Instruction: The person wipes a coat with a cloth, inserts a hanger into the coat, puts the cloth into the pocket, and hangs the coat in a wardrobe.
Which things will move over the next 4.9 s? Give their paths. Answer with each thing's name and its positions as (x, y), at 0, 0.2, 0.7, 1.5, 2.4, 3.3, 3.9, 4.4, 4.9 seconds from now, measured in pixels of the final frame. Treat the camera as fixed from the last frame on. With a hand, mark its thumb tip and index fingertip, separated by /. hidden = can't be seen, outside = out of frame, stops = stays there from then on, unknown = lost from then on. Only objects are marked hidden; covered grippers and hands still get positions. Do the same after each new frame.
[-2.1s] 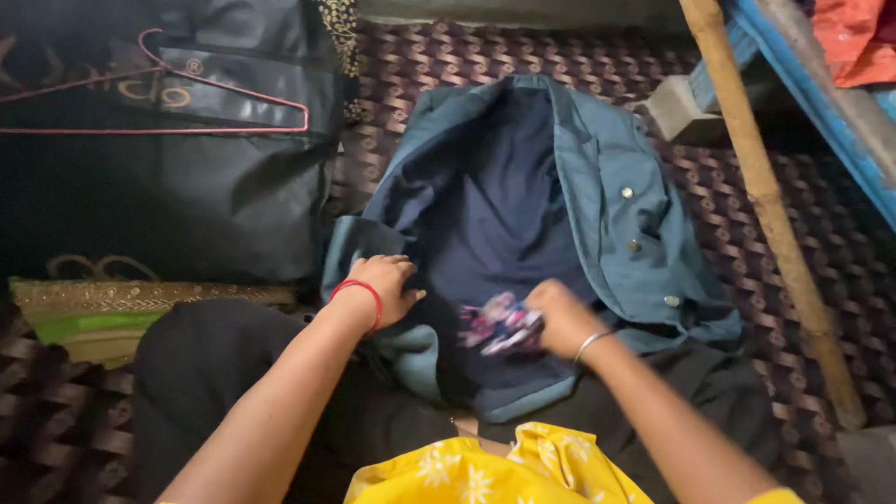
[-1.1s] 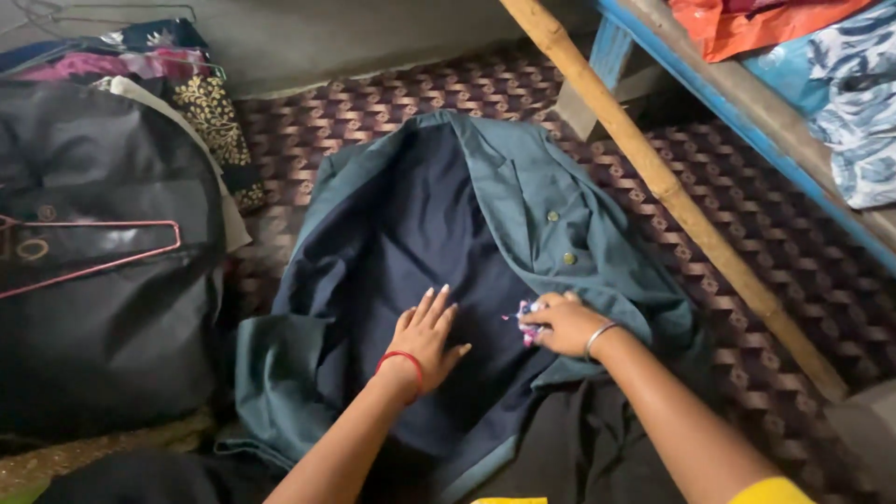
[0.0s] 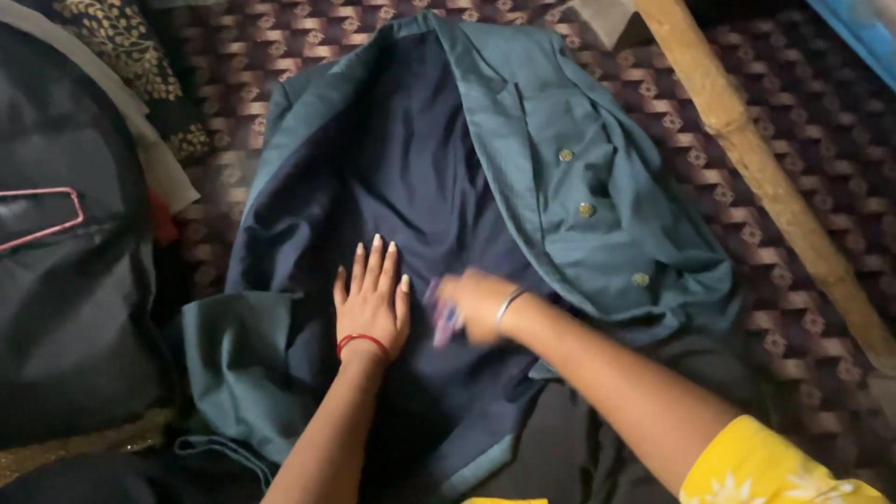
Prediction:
pink and navy patterned cloth: (442, 312) (442, 353) (486, 366) (442, 478) (466, 227) (429, 388) (401, 353) (484, 405) (500, 342)
left hand: (404, 281)/(390, 244) (400, 284)/(388, 246) (436, 356)/(412, 306) (351, 397)/(336, 357) (338, 386)/(313, 348) (330, 365)/(295, 322) (326, 349)/(286, 309) (352, 355)/(305, 303) (372, 368)/(325, 310)
right hand: (465, 329)/(440, 311) (476, 346)/(447, 325) (516, 378)/(487, 353) (488, 489)/(455, 482) (452, 253)/(458, 216) (414, 367)/(400, 355) (409, 352)/(393, 331) (473, 353)/(454, 337) (535, 336)/(513, 319)

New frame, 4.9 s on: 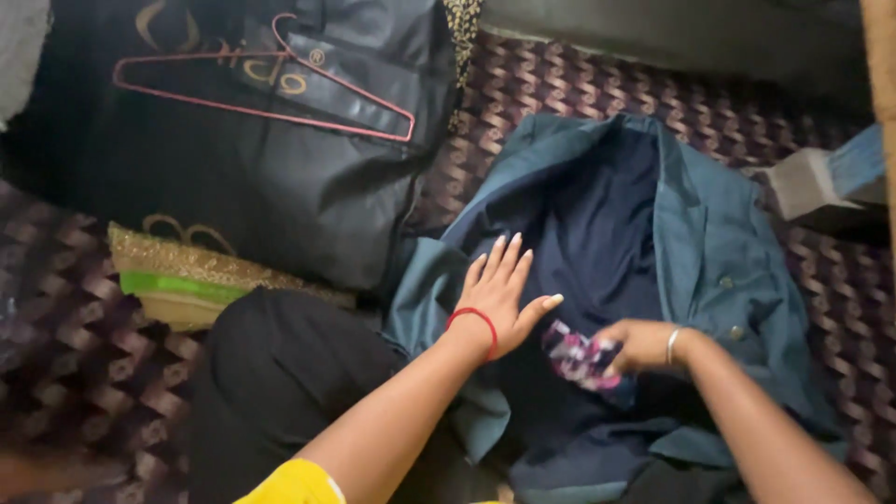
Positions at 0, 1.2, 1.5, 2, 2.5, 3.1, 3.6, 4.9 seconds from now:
teal coat with navy lining: (609, 294) (609, 294) (609, 294) (597, 293) (569, 289) (592, 291) (619, 309) (619, 309)
pink and navy patterned cloth: (582, 357) (661, 326) (866, 148) (618, 317) (742, 324) (716, 280) (689, 235) (837, 162)
left hand: (555, 301)/(524, 249) (576, 332)/(562, 274) (578, 317)/(561, 263) (571, 293)/(553, 251) (577, 285)/(558, 249) (582, 281)/(567, 242) (587, 269)/(572, 230) (560, 279)/(563, 228)
right hand: (619, 365)/(600, 346) (696, 325)/(693, 311) (796, 221)/(830, 195) (622, 309)/(651, 303) (750, 324)/(749, 332) (722, 323)/(735, 338) (694, 208)/(705, 210) (783, 215)/(831, 191)

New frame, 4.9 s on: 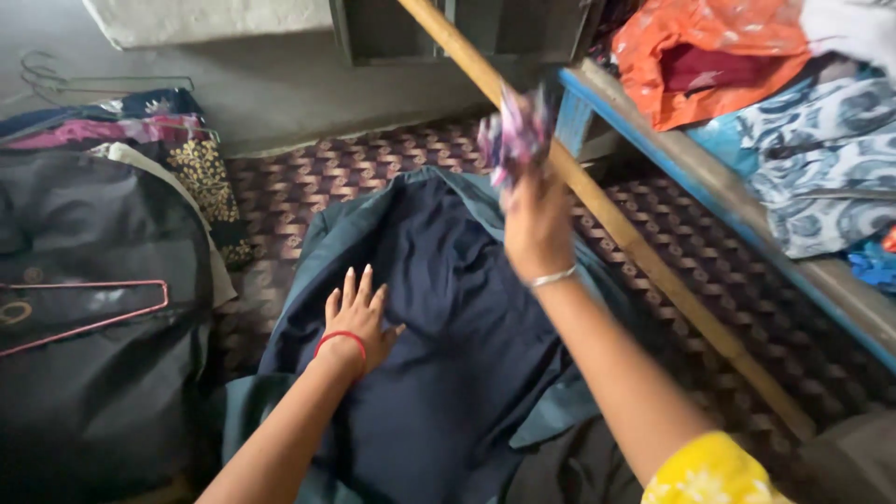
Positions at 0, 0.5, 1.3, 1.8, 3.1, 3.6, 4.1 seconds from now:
pink and navy patterned cloth: (514, 137) (557, 159) (466, 403) (437, 406) (436, 467) (402, 423) (422, 379)
left hand: (401, 330)/(382, 284) (391, 358)/(379, 312) (371, 380)/(364, 346) (367, 389)/(360, 359) (343, 377)/(318, 350) (328, 362)/(294, 335) (339, 352)/(298, 322)
right hand: (509, 193)/(526, 159) (604, 202)/(599, 186) (496, 348)/(495, 345) (455, 382)/(451, 375) (433, 427)/(419, 437) (399, 380)/(389, 373) (441, 341)/(431, 342)

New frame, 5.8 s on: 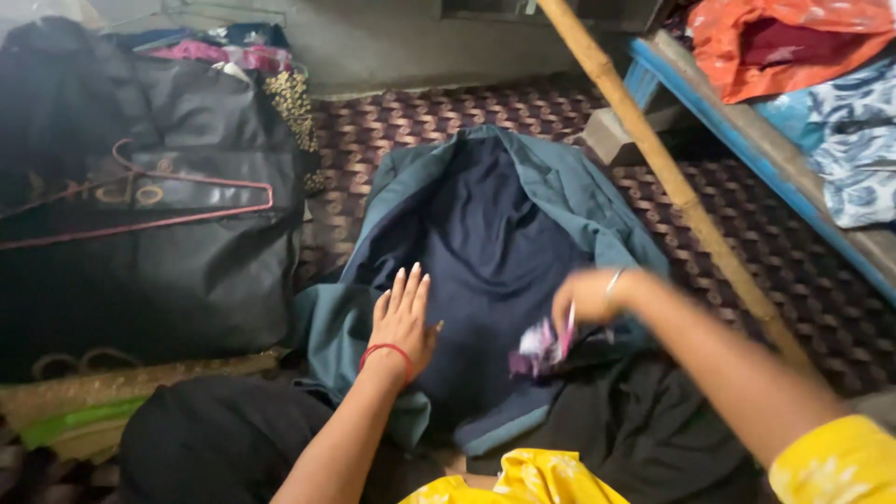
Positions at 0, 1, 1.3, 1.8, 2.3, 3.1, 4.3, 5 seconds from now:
teal coat with navy lining: (483, 280) (483, 280) (483, 280) (495, 271) (503, 262) (506, 257) (501, 250) (501, 250)
pink and navy patterned cloth: (543, 347) (467, 402) (573, 121) (482, 334) (504, 292) (502, 306) (314, 251) (250, 211)
pink wire hanger: (129, 199) (129, 199) (129, 199) (129, 199) (129, 199) (129, 199) (154, 205) (105, 154)
left hand: (439, 324)/(426, 274) (432, 324)/(418, 277) (432, 316)/(414, 271) (382, 296)/(345, 262) (440, 348)/(437, 344) (383, 223)/(376, 196) (255, 221)/(185, 216) (180, 232)/(141, 228)
right hand: (573, 304)/(562, 307) (509, 353)/(505, 341) (586, 152)/(589, 153) (516, 334)/(511, 329) (527, 288)/(530, 292) (520, 289)/(529, 285) (300, 194)/(304, 197) (257, 142)/(260, 148)

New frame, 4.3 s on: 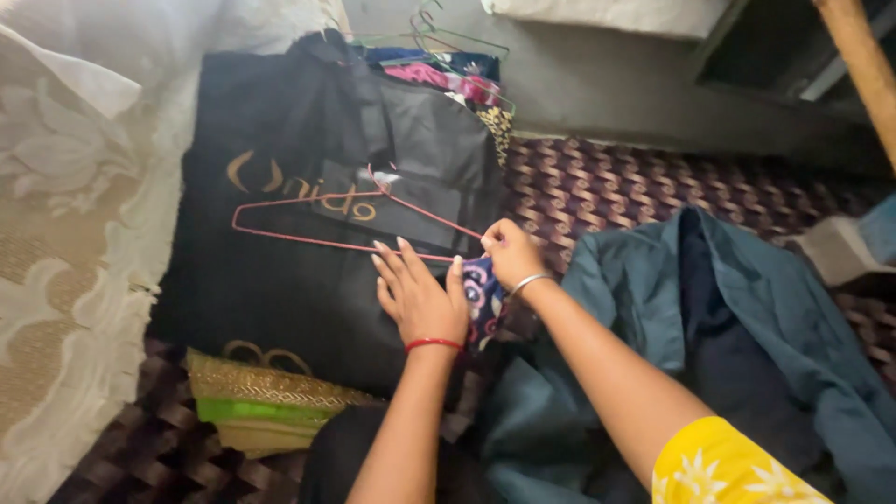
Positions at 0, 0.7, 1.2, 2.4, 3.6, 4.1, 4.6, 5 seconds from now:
teal coat with navy lining: (693, 371) (693, 371) (693, 371) (693, 371) (693, 371) (698, 398) (730, 432) (741, 437)
pink and navy patterned cloth: (480, 297) (445, 246) (491, 260) (501, 233) (682, 436) (721, 436) (718, 465) (721, 396)
pink wire hanger: (372, 221) (348, 167) (377, 190) (400, 225) (678, 383) (758, 391) (730, 406) (699, 337)
left hand: (458, 261)/(397, 239) (398, 257)/(357, 240) (329, 259)/(332, 223) (386, 262)/(401, 255) (646, 393)/(620, 373) (610, 356)/(590, 347) (563, 316)/(554, 300) (573, 427)/(584, 406)
right hand: (485, 238)/(487, 241) (474, 183)/(473, 188) (508, 199)/(501, 202) (531, 193)/(524, 174) (705, 379)/(699, 372) (760, 384)/(759, 374) (735, 387)/(728, 381) (712, 325)/(709, 319)

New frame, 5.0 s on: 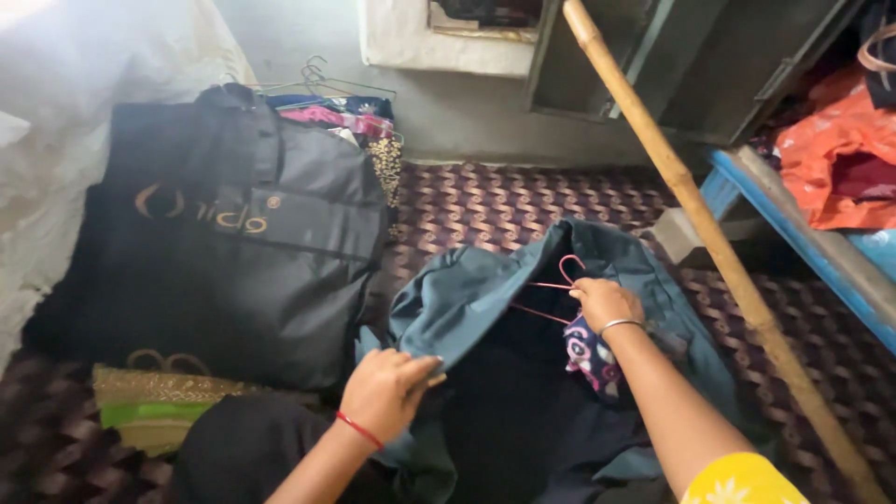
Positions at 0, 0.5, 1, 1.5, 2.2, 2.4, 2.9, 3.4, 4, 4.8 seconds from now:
teal coat with navy lining: (546, 364) (528, 368) (536, 357) (536, 351) (521, 363) (533, 367) (507, 363) (507, 356) (566, 293) (742, 44)
pink and navy patterned cloth: (591, 353) (559, 316) (557, 292) (574, 313) (591, 324) (655, 297) (562, 367) (585, 311) (691, 197) outside
pink wire hanger: (560, 301) (543, 253) (551, 246) (508, 260) (496, 255) (497, 264) (502, 266) (507, 263) (587, 124) hidden
left hand: (429, 382)/(438, 363) (478, 477)/(486, 454) (482, 364)/(471, 337) (472, 272)/(453, 264) (460, 269)/(442, 263) (457, 271)/(444, 265) (471, 266)/(456, 263) (471, 260)/(459, 254) (511, 149)/(453, 125) unknown
right hand: (576, 291)/(577, 287) (544, 261)/(547, 256) (552, 241)/(554, 234) (597, 271)/(609, 266) (587, 275)/(598, 262) (630, 242)/(642, 231) (539, 299)/(548, 285) (558, 263)/(574, 239) (651, 116)/(684, 97) unknown

